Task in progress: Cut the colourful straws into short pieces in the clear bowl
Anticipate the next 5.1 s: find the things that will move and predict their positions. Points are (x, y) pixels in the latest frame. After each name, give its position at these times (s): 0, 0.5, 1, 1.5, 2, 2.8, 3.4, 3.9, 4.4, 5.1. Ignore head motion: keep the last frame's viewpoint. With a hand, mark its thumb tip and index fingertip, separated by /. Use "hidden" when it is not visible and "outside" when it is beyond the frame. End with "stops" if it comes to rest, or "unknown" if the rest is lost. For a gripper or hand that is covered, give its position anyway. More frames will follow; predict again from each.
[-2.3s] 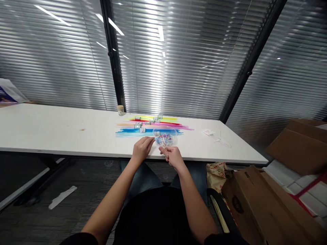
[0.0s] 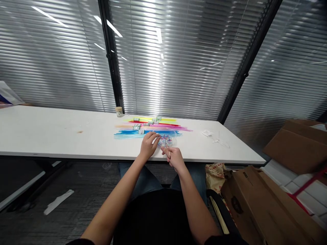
rose-gold scissors: (168, 148) (167, 148) (165, 148) (165, 148) (165, 149) (183, 136) stops
left hand: (160, 138)/(161, 136) (158, 137)/(159, 135) (160, 139)/(161, 137) (160, 139)/(162, 137) (159, 138)/(161, 137) (164, 142)/(170, 136) (164, 140)/(167, 141) (161, 143)/(168, 140) unknown
right hand: (162, 146)/(163, 155) (161, 147)/(161, 156) (159, 148)/(160, 156) (159, 148)/(160, 156) (160, 147)/(161, 155) (180, 133)/(178, 138) (179, 133)/(177, 138) stops

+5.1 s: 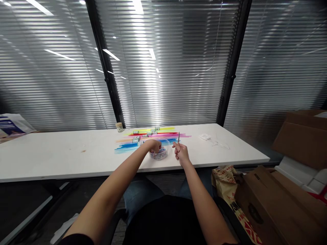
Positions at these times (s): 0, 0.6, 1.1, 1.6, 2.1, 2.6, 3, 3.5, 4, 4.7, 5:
rose-gold scissors: (178, 143) (178, 143) (178, 143) (179, 143) (178, 143) (177, 144) (177, 143) (186, 138) (190, 126) (191, 130) (193, 130)
left hand: (156, 154)/(161, 150) (154, 158)/(160, 151) (149, 157)/(156, 153) (159, 158)/(163, 153) (153, 150)/(160, 151) (150, 155)/(157, 149) (155, 151)/(158, 149) (157, 150)/(158, 149) (154, 152)/(157, 153) (158, 152)/(158, 154) unknown
right hand: (174, 142)/(173, 147) (173, 142)/(173, 147) (173, 142)/(173, 147) (174, 142)/(173, 147) (173, 142)/(173, 147) (172, 143)/(172, 148) (172, 143)/(173, 148) (181, 137)/(181, 140) (186, 127)/(186, 130) (186, 132)/(188, 134) (188, 132)/(189, 134)

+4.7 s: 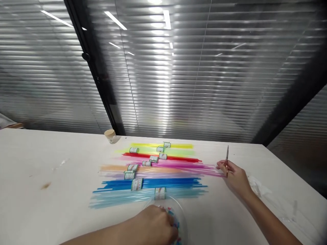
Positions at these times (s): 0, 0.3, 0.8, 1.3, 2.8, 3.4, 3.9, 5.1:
rose-gold scissors: (227, 161) (231, 162) (229, 161) (214, 157) (213, 157) (212, 157) (216, 160) (216, 161)
clear bowl of straw pieces: (166, 221) (167, 216) (168, 207) (162, 207) stops
bundle of magenta straws: (171, 165) (171, 165) (171, 165) (171, 165) (168, 168) stops
right hand: (218, 164)/(219, 165) (220, 163)/(220, 165) (218, 160)/(218, 163) (204, 156)/(204, 159) (204, 157)/(204, 161) (203, 156)/(202, 160) (206, 160)/(206, 162) (206, 161)/(205, 163)

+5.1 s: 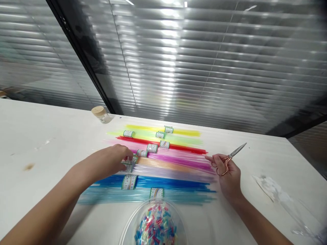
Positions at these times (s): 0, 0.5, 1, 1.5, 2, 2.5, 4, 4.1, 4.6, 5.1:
bundle of dark blue straws: (141, 182) (141, 182) (146, 181) stops
left hand: (122, 166)/(129, 162) (127, 177)/(130, 183) unknown

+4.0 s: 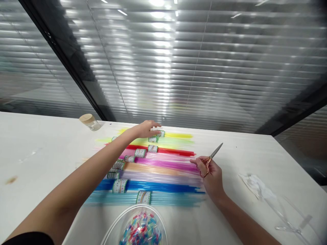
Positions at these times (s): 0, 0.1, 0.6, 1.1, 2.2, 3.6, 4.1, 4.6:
rose-gold scissors: (211, 158) (210, 158) (210, 158) (210, 158) (210, 158) (241, 152) (271, 188) outside
single pale yellow straw: hidden hidden hidden hidden hidden (208, 147) (291, 197) hidden
left hand: (160, 132)/(161, 127) (162, 134)/(163, 128) (156, 130)/(160, 131) (157, 134)/(160, 129) (160, 131)/(162, 131) (194, 145)/(193, 145) (249, 167)/(249, 166) (246, 212)/(237, 196)
right hand: (197, 159)/(196, 162) (197, 159)/(196, 161) (197, 159)/(195, 161) (197, 159)/(195, 161) (197, 159)/(196, 161) (223, 147)/(221, 146) unknown

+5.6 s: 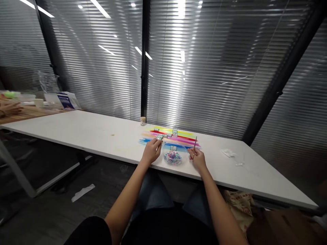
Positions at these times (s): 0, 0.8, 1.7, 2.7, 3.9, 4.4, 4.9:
rose-gold scissors: (194, 149) (190, 156) (190, 154) (183, 156) stops
clear bowl of straw pieces: (174, 157) (174, 157) (177, 147) stops
single pale yellow straw: (158, 141) (138, 146) (138, 146) (141, 149) stops
left hand: (160, 145)/(163, 143) (166, 154)/(165, 148) (168, 153)/(169, 144) (162, 148)/(164, 147) (166, 150)/(167, 148) stops
right hand: (188, 150)/(188, 152) (185, 155)/(190, 162) (188, 151)/(191, 157) (181, 157)/(180, 161) stops

